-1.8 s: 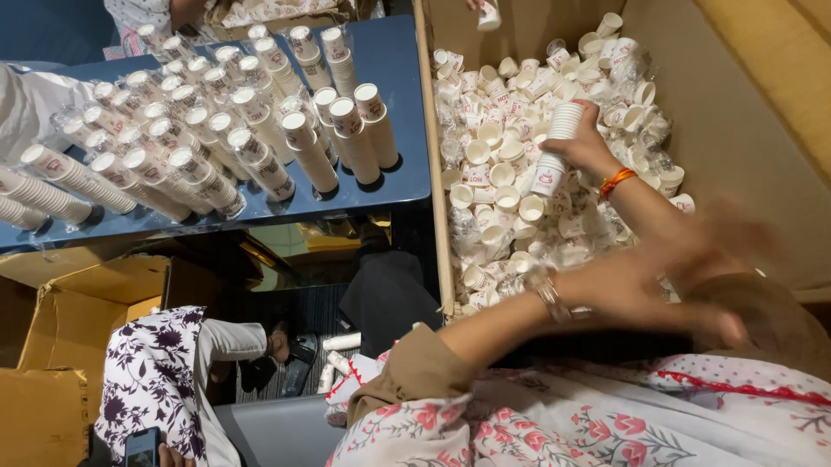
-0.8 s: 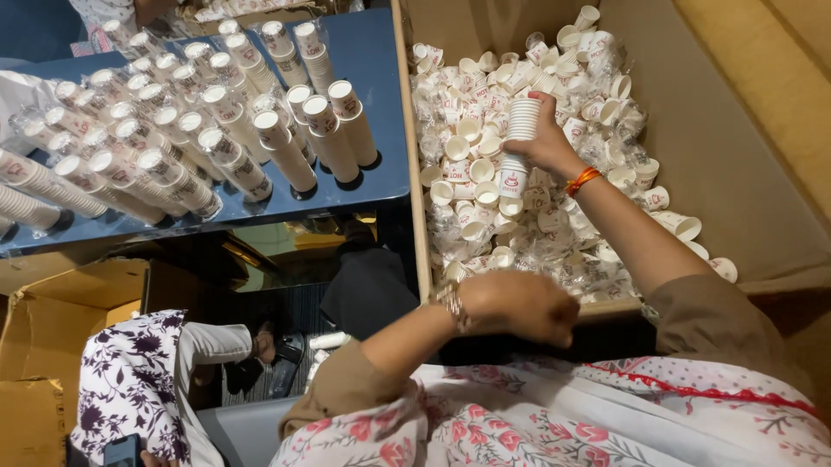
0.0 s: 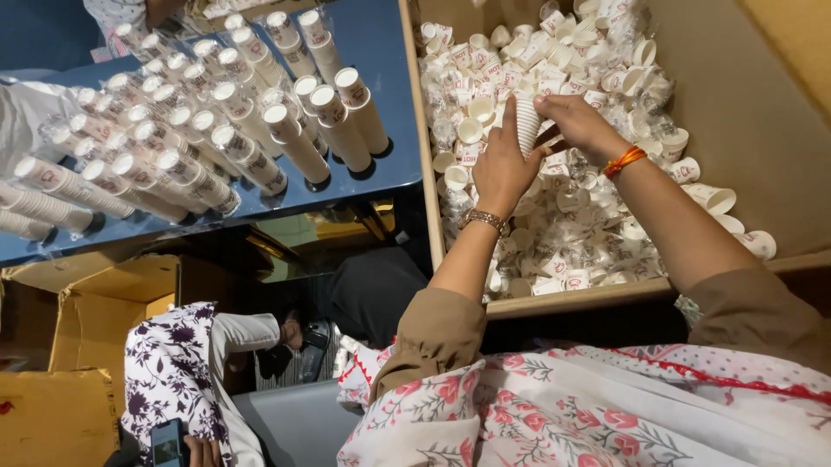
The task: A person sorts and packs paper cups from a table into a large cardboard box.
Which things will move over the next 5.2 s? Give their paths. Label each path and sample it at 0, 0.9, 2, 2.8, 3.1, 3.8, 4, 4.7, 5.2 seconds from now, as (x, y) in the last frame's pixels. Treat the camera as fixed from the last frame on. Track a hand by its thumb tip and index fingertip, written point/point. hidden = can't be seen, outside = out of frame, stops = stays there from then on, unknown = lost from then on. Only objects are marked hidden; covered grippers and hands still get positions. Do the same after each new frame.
stack of white paper cups: (525, 130) (531, 147) (534, 153) (532, 158) (535, 143) stops
left hand: (546, 153)/(508, 95) (528, 171)/(519, 121) (535, 175)/(520, 130) (532, 178)/(518, 136) (539, 165)/(524, 116) (529, 164)/(516, 117) (533, 165)/(517, 117) (537, 167)/(516, 120) (532, 169)/(514, 122)
right hand: (538, 98)/(527, 113) (534, 114)/(525, 127) (527, 127)/(522, 140) (525, 135)/(521, 144) (540, 110)/(524, 117) (512, 233)/(483, 207) (532, 194)/(532, 183) (533, 201)/(534, 197) (578, 115)/(577, 83)

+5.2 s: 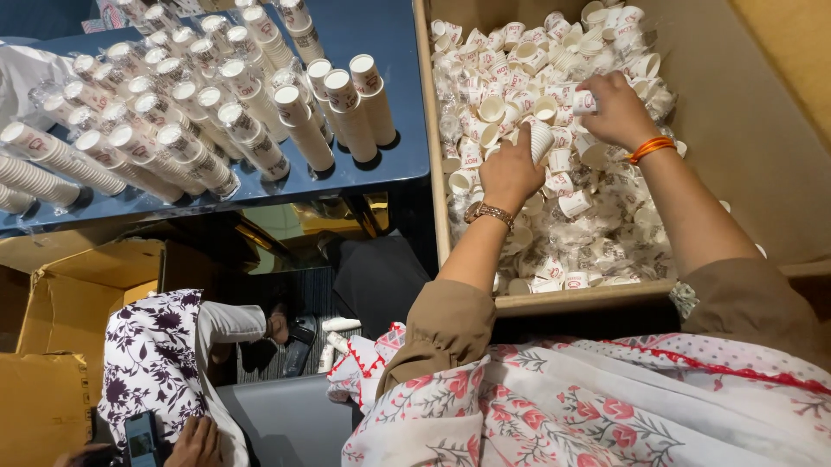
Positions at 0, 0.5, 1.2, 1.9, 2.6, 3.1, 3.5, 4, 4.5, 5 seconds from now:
stack of white paper cups: (538, 143) (540, 144) (541, 136) (550, 130) (530, 127) stops
white paper cup with red print: (586, 101) (552, 121) hidden hidden hidden hidden hidden hidden hidden hidden
left hand: (537, 166)/(523, 120) (532, 171)/(529, 115) (543, 155)/(536, 103) (542, 156)/(542, 107) (543, 139)/(515, 99) (543, 138)/(513, 98) (543, 139)/(511, 97) (542, 136)/(509, 93) (541, 134)/(506, 93) (547, 126)/(508, 98)
right hand: (583, 117)/(584, 86) (557, 135)/(531, 106) (549, 111)/(534, 103) (573, 99)/(574, 101) (529, 167)/(527, 150) (504, 210)/(495, 197) (520, 214)/(525, 207) (496, 203)/(481, 184) (500, 204)/(487, 186) (554, 110)/(555, 117)

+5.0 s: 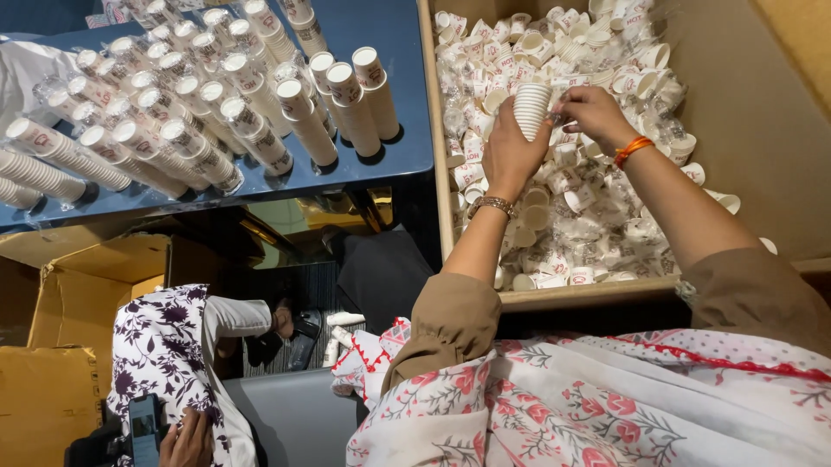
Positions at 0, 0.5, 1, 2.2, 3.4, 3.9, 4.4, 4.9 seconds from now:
stack of white paper cups: (528, 119) (516, 120) (517, 134) (529, 121) (382, 118) (383, 112) (345, 105) (347, 105)
clear plastic sleeve: (556, 117) (559, 100) (562, 118) (569, 164) (552, 187) (546, 191) stops
left hand: (549, 122)/(510, 94) (537, 112)/(496, 100) (530, 107)/(503, 107) (551, 112)/(517, 93) (402, 109)/(405, 82) (371, 143)/(401, 117) (373, 142)/(379, 109) (383, 148)/(390, 115)
right hand: (557, 105)/(558, 113) (570, 96)/(565, 104) (566, 114)/(561, 118) (551, 129)/(536, 128) (568, 146)/(558, 143) (565, 151)/(554, 147) (564, 156)/(552, 154) (574, 155)/(566, 151)

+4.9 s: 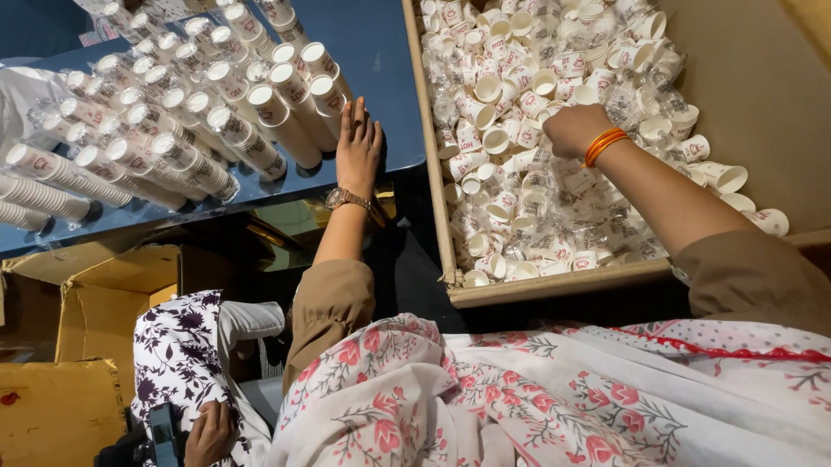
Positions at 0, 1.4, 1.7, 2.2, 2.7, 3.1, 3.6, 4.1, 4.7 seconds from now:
stack of white paper cups: (332, 110) (327, 128) stops
clear plastic sleeve: (540, 185) (532, 200) hidden hidden hidden hidden hidden hidden hidden
left hand: (372, 150)/(377, 116) (508, 178)/(505, 160) (501, 185)/(500, 173) (500, 190)/(500, 178) (499, 179)/(500, 170) (497, 182)/(497, 166) (499, 183)/(497, 175) (497, 181)/(496, 169) (500, 183)/(499, 176)
right hand: (565, 144)/(558, 141) (538, 167)/(539, 170) (501, 225)/(491, 204) (516, 195)/(515, 193) (585, 127)/(584, 119) (506, 259)/(496, 248) (505, 227)/(500, 211) (515, 259)/(490, 249) (540, 127)/(537, 115)

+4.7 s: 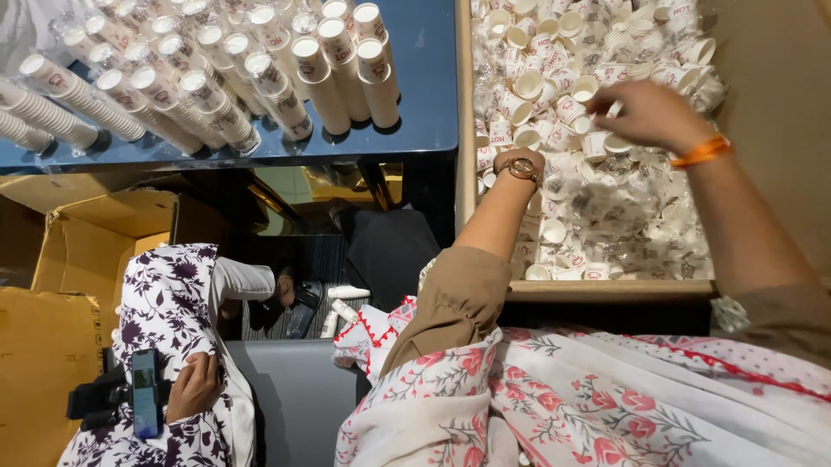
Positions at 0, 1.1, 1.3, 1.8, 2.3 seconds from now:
left hand: (535, 177)/(535, 170) (225, 365)/(214, 359) (224, 363)/(212, 357) (264, 306)/(257, 304) (440, 238)/(440, 231)

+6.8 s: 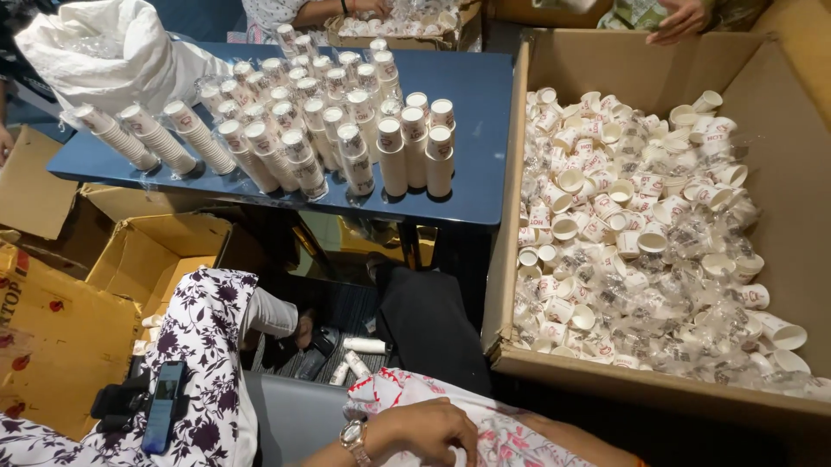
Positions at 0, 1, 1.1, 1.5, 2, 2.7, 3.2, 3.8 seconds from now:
left hand: (453, 466)/(471, 465) (589, 248)/(581, 231) (578, 247)/(573, 229) (572, 279)/(565, 255) (579, 278)/(576, 263) (618, 244)/(607, 200) (574, 246)/(573, 232) (578, 250)/(576, 233)

